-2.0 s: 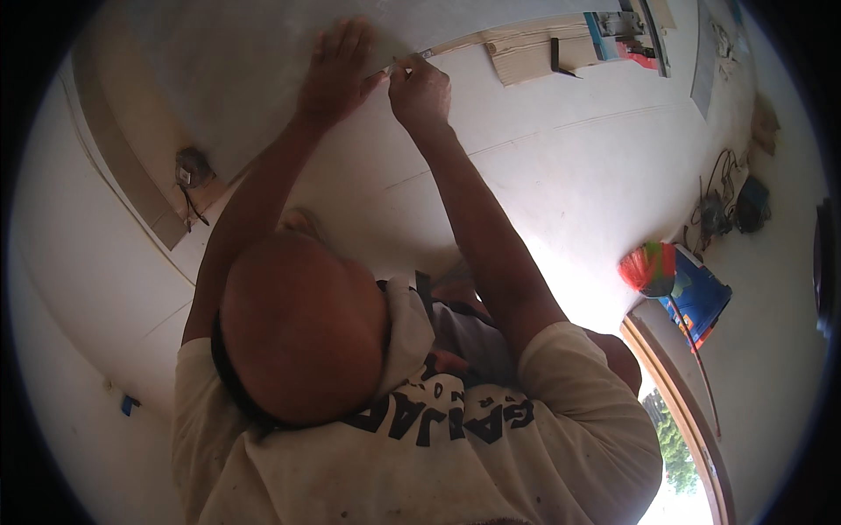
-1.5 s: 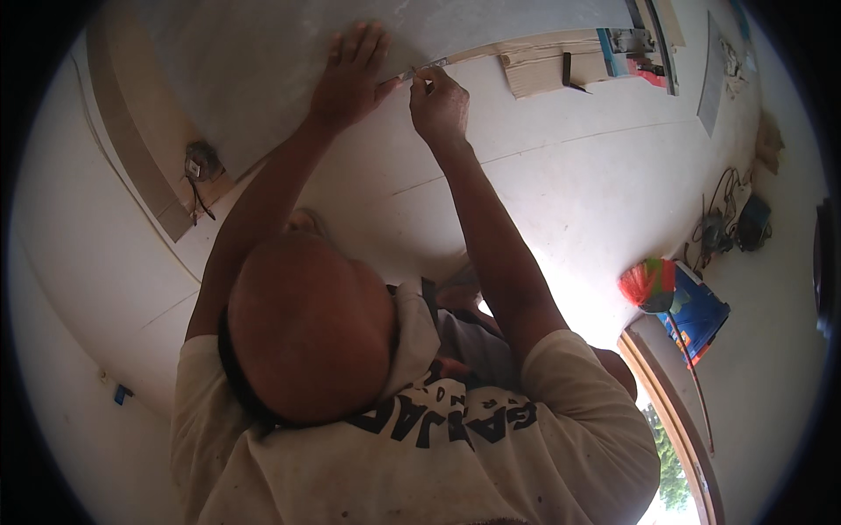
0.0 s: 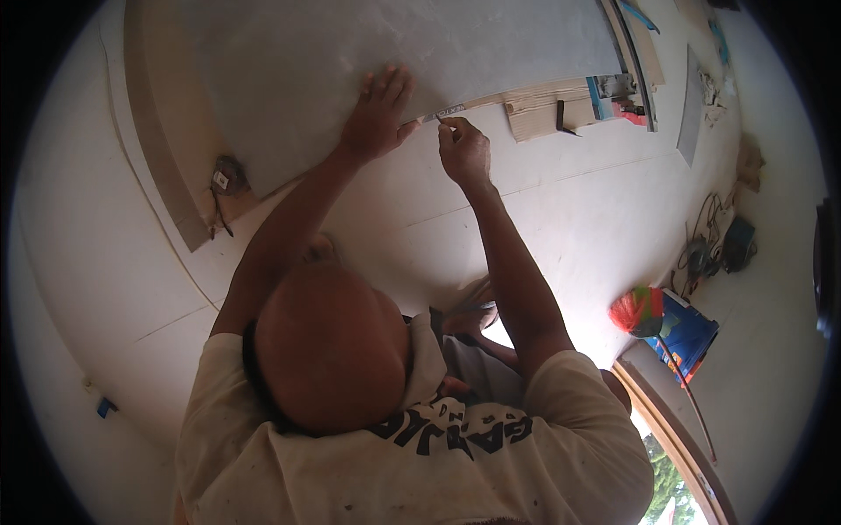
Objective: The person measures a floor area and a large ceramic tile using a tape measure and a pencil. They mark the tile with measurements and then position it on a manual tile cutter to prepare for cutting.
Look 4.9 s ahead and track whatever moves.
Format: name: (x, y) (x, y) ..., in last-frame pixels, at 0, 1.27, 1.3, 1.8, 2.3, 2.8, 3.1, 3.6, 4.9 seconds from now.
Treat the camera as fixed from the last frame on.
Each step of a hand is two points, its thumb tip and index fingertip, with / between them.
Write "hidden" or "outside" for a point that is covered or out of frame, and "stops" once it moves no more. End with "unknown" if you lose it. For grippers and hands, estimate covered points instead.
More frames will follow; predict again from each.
tape measure with black strap: (229, 175) (325, 127) (314, 121) (353, 5) outside outside outside outside outside
thin dark pencil: (444, 125) (508, 92) (499, 93) (394, 58) hidden hidden hidden hidden hidden
left hand: (419, 121)/(412, 79) (315, 99)/(319, 103) (312, 83)/(315, 88) outside/(357, 1) outside outside/(203, 3) (197, 6)/(195, 10) (194, 7)/(192, 10) outside
right hand: (443, 128)/(445, 124) (497, 104)/(486, 86) (487, 109)/(475, 89) (339, 24)/(371, 14) outside outside outside outside outside

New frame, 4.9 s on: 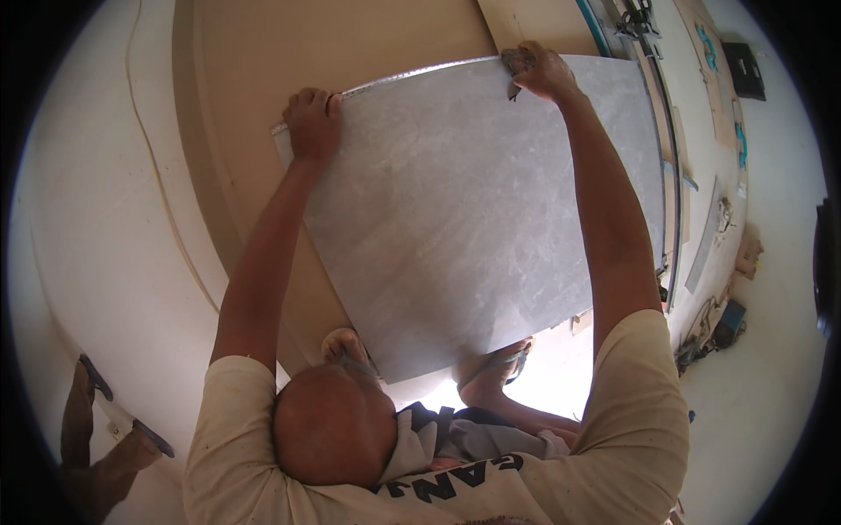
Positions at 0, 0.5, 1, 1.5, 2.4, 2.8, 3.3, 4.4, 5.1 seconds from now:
tape measure with black strap: (518, 62) (511, 64) (489, 65) (480, 67) (524, 214) (550, 239) (501, 206) (464, 244) (412, 224)
thin dark pencil: hidden hidden hidden hidden hidden hidden hidden (546, 238) (593, 222)
left hand: (339, 97)/(331, 95) (404, 76)/(395, 72) (412, 73)/(404, 70) (410, 73)/(401, 71) (522, 163)/(526, 138) (571, 202)/(555, 174) (516, 175)/(516, 187) (499, 233)/(486, 240) (441, 211)/(422, 214)
right hand: (522, 76)/(524, 45) (504, 86)/(514, 51) (482, 88)/(500, 51) (470, 91)/(488, 58) (513, 210)/(523, 223) (565, 229)/(544, 248) (516, 230)/(508, 230) (544, 212)/(542, 229) (599, 198)/(594, 204)

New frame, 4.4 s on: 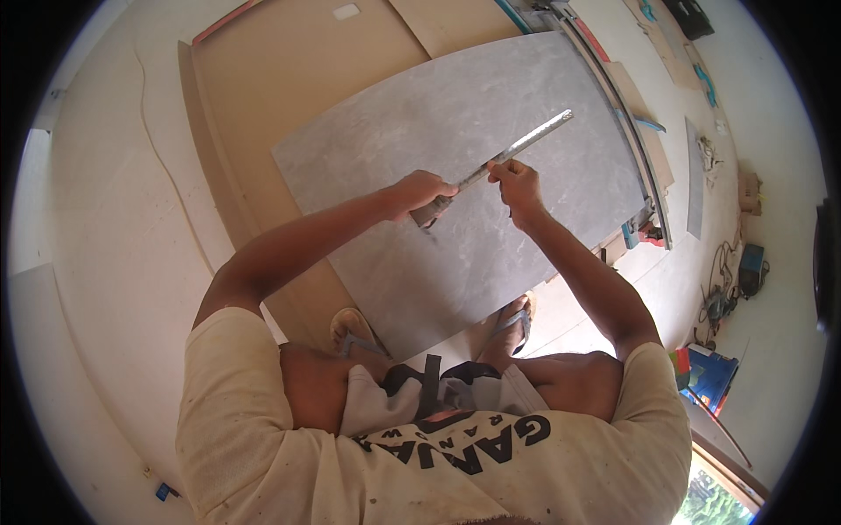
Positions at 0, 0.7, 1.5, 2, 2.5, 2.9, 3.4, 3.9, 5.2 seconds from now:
tape measure with black strap: (431, 209) (386, 202) (358, 192) (366, 200) (364, 207) (366, 201) (377, 201) (476, 214) (502, 280)
thin dark pencil: (501, 188) (543, 166) hidden hidden (581, 203) (575, 203) (573, 203) (577, 254) (621, 208)
left hand: (457, 192)/(450, 202) (408, 189)/(395, 196) (379, 178)/(364, 186) (388, 186)/(371, 195) (385, 190)/(368, 198) (388, 185)/(369, 194) (398, 186)/(379, 195) (496, 207)/(484, 210) (518, 270)/(502, 275)
right hand: (491, 166)/(496, 181) (539, 143)/(537, 150) (542, 169)/(540, 166) (573, 196)/(570, 196) (575, 202)/(573, 200) (570, 200)/(569, 199) (568, 202)/(565, 200) (579, 254)/(572, 246) (620, 210)/(613, 202)

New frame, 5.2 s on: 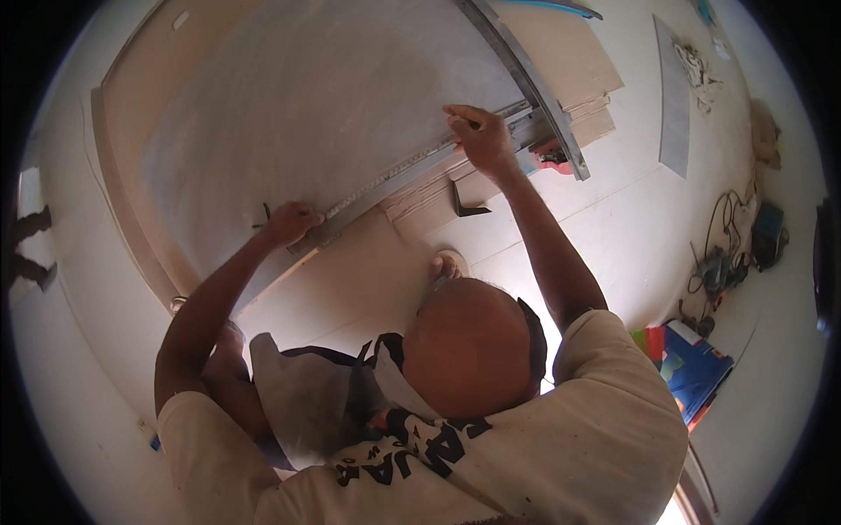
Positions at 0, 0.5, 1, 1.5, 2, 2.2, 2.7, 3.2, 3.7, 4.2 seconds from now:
tape measure with black strap: (304, 234) (314, 247) (318, 249) (320, 250) (321, 252) (324, 253) (300, 223) (277, 224) (253, 198) (272, 126)
thin dark pencil: (460, 118) (477, 152) (449, 147) (436, 119) (414, 136) (419, 137) (428, 107) (354, 194) hidden hidden
left hand: (322, 220)/(310, 228) (333, 230)/(320, 236) (335, 234)/(333, 234) (340, 231)/(319, 238) (341, 235)/(326, 235) (343, 235)/(329, 237) (318, 203)/(302, 213) (294, 206)/(284, 210) (243, 164)/(254, 167) (212, 136)/(221, 127)
right hand: (452, 121)/(447, 111) (471, 152)/(462, 145) (456, 145)/(441, 132) (423, 139)/(419, 143) (408, 158)/(409, 155) (412, 158)/(412, 154) (413, 121)/(407, 118) (340, 205)/(342, 212) (230, 172)/(256, 172) (250, 112)/(262, 117)

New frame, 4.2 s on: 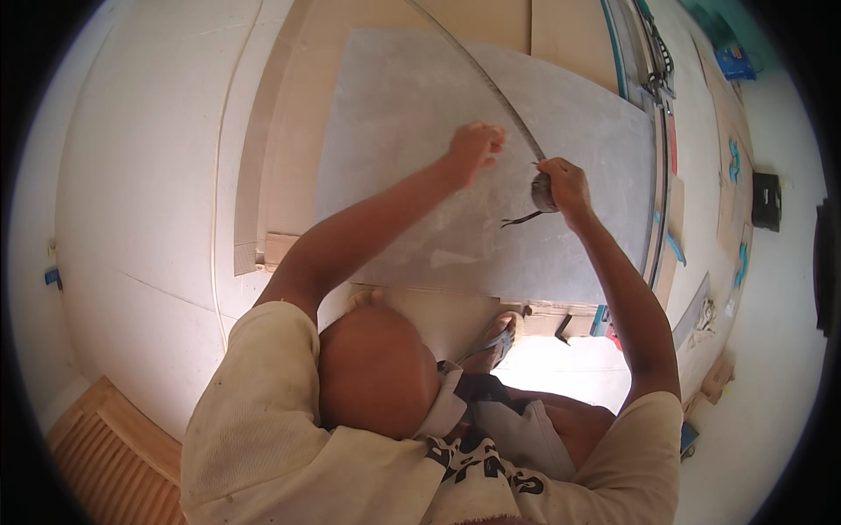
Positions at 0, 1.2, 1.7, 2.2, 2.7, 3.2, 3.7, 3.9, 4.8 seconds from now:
tape measure with black strap: (544, 192) (554, 78) (550, 71) (548, 66) (548, 67) (547, 68) (538, 65) stops
thin dark pencil: hidden (549, 64) (549, 60) (549, 55) (549, 56) (550, 57) (546, 52) (541, 45) (512, 67)
left hand: (498, 134)/(501, 133) (398, 41)/(388, 25) (400, 38)/(391, 25) (395, 33)/(389, 27) (418, 33)/(408, 26) (495, 48)/(488, 45) stops
right hand: (544, 164)/(540, 174) (544, 69)/(548, 73) (542, 67)/(547, 67) (540, 63)/(547, 62) (538, 65)/(545, 64) (536, 66)/(545, 65) (523, 62)/(541, 61) (520, 57)/(536, 53) (514, 75)/(515, 69)

